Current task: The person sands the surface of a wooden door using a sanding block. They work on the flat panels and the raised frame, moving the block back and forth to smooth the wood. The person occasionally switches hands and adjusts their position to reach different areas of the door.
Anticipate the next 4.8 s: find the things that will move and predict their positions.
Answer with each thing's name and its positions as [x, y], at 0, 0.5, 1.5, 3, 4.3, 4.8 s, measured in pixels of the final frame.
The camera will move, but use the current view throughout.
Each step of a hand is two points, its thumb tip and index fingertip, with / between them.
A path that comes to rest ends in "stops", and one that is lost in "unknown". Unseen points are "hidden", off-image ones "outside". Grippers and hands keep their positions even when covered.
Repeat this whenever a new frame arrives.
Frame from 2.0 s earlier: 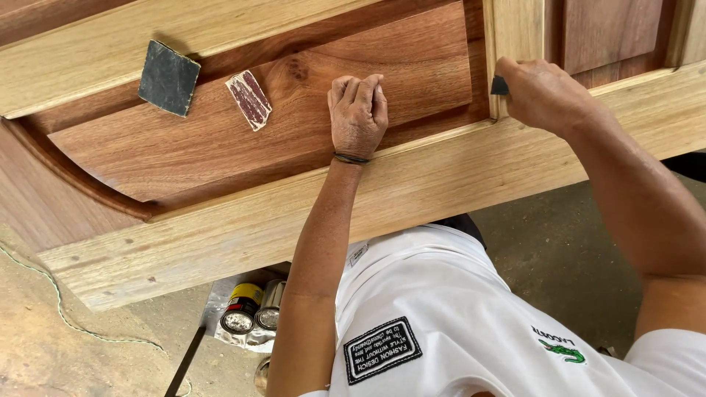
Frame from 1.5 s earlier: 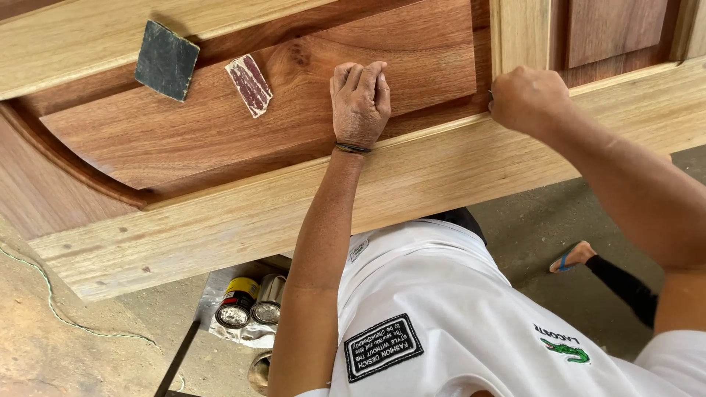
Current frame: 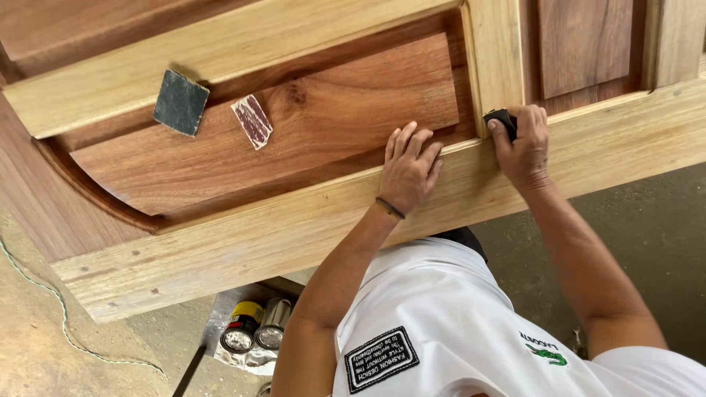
folded dark sandpaper piece: [501, 121] [491, 100] [474, 28] [507, 102] [496, 2] [529, 161]
left hand: [441, 159]/[440, 143] [446, 160]/[442, 146] [448, 160]/[443, 145] [448, 150]/[443, 136] [449, 149]/[444, 132] [525, 66]/[515, 10]
right hand: [492, 122]/[507, 115] [485, 94]/[499, 100] [470, 38]/[487, 41] [510, 88]/[517, 87] outside [551, 129]/[547, 136]

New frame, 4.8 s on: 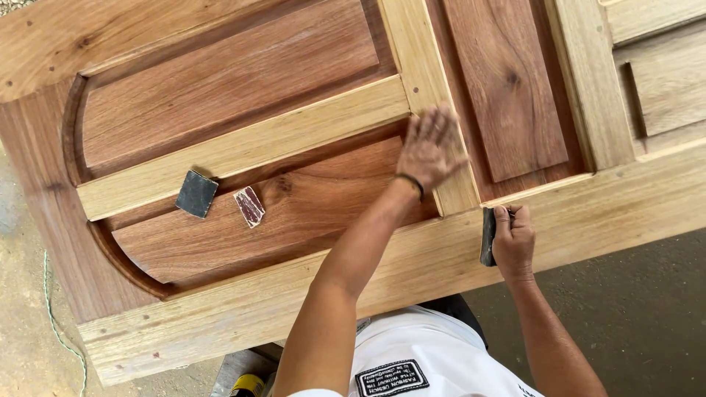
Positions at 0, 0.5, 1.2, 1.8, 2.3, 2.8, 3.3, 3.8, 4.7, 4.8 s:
folded dark sandpaper piece: [489, 236] [501, 203] [394, 239] [320, 259] [362, 244] [353, 250] [199, 300] [160, 312] [188, 301] [159, 308]
left hand: [468, 157]/[454, 116] [467, 237]/[450, 196] [384, 263]/[375, 241] [286, 282]/[276, 271] [231, 287]/[221, 290] [171, 308]/[169, 309] [150, 324]/[140, 314] [148, 327]/[145, 322] [142, 327]/[142, 322] [143, 326]/[143, 321]
right hand: [502, 207]/[501, 213] [493, 208]/[493, 205] [395, 249]/[381, 239] [326, 268]/[316, 263] [363, 252]/[355, 248] [363, 253]/[344, 250] [226, 298]/[210, 296] [175, 310]/[166, 313] [192, 301]/[184, 301] [172, 306]/[164, 307]

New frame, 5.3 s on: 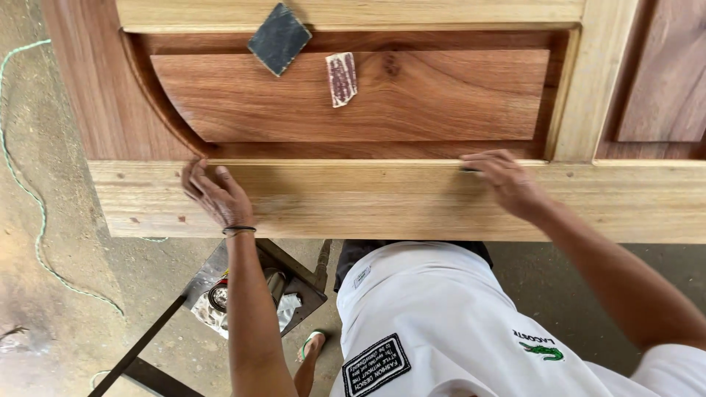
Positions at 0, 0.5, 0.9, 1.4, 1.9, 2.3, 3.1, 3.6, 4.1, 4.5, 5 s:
folded dark sandpaper piece: [471, 168] [478, 168] [511, 165] [507, 164] [489, 169] [501, 171] [422, 165] [224, 171] [235, 171] [464, 167] [484, 169]
left hand: [218, 168]/[204, 162] [412, 162]/[398, 132] [419, 179]/[399, 144] [410, 193]/[399, 152] [405, 194]/[389, 161] [404, 195]/[391, 159] [232, 178]/[209, 163] [221, 187]/[176, 173] [221, 187]/[178, 173] [219, 183]/[182, 169] [332, 172]/[314, 153]
right hand: [468, 173]/[454, 167] [482, 172]/[469, 167] [517, 170]/[505, 163] [514, 167]/[500, 160] [490, 174]/[480, 164] [502, 177]/[489, 169] [419, 166]/[412, 161] [233, 171]/[216, 169] [247, 171]/[228, 168] [476, 169]/[454, 160] [504, 173]/[482, 160]

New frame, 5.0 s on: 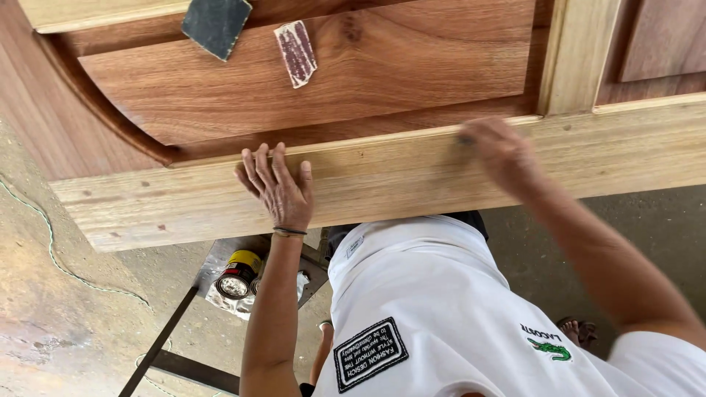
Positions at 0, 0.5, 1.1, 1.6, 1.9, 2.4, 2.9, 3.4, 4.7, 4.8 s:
folded dark sandpaper piece: [467, 138] [507, 134] [450, 142] [183, 172] [229, 159] [173, 155] [188, 165] [167, 163] [295, 151] [376, 142]
left hand: [302, 162]/[280, 143] [376, 169]/[363, 146] [226, 173]/[191, 165] [180, 196]/[160, 193] [177, 202]/[155, 198] [171, 206]/[150, 201] [175, 202]/[151, 199] [179, 202]/[151, 199] [177, 202]/[155, 195] [179, 200]/[159, 194]
right hand: [489, 139]/[462, 128] [520, 134]/[496, 124] [462, 145]/[437, 137] [179, 179]/[167, 180] [234, 161]/[232, 160] [177, 161]/[179, 154] [190, 175]/[185, 165] [170, 170]/[169, 164] [292, 159]/[298, 152] [365, 149]/[367, 140]

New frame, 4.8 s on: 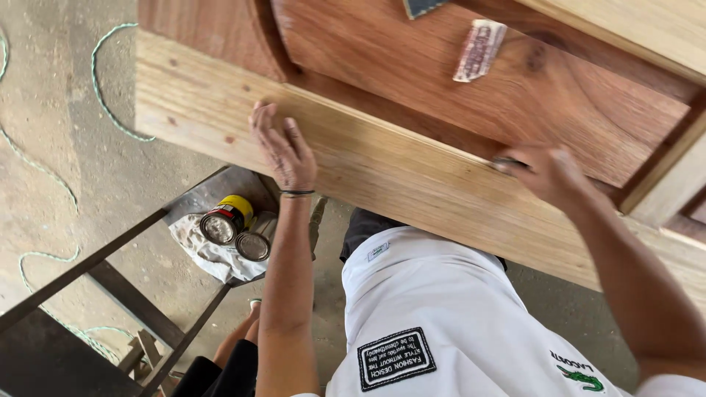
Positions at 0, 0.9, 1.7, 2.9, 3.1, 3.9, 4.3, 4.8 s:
folded dark sandpaper piece: [507, 164] [585, 198] [595, 204] [628, 215] [624, 212] [682, 129] [698, 111] [694, 111]
left hand: [289, 120]/[273, 104] [411, 124]/[394, 109] [422, 127]/[409, 114] [604, 226]/[615, 208] [604, 226]/[616, 209] [601, 224]/[610, 212] [602, 225]/[616, 214] [605, 226]/[618, 212]
right hand: [493, 165]/[496, 158] [588, 199]/[583, 193] [597, 213]/[596, 206] [617, 208]/[634, 212] [619, 209]/[636, 211] [676, 130]/[692, 130] [694, 113]/outside [681, 114]/[702, 114]

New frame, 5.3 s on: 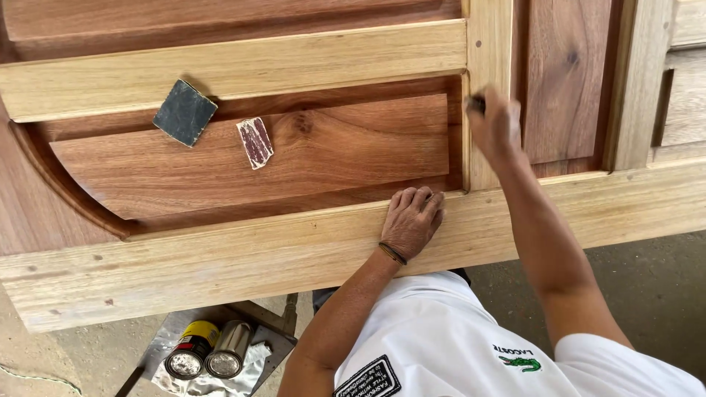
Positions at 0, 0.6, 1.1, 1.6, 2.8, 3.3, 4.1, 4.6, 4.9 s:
folded dark sandpaper piece: [477, 105] [481, 126] [475, 169] [470, 149] [469, 173] [472, 171] [382, 201] [317, 209] [201, 224]
left hand: [444, 211]/[442, 194] [443, 211]/[441, 194] [444, 210]/[442, 192] [444, 210]/[441, 194] [442, 210]/[441, 192] [445, 207]/[442, 188] [365, 199]/[367, 187] [240, 243]/[238, 241] [180, 260]/[149, 266]
right hand: [464, 108]/[473, 108] [471, 129]/[477, 127] [466, 170]/[473, 164] [467, 148]/[475, 148] [461, 182]/[472, 175] [462, 159]/[464, 154] [382, 200]/[381, 174] [354, 223]/[319, 220] [242, 234]/[205, 236]

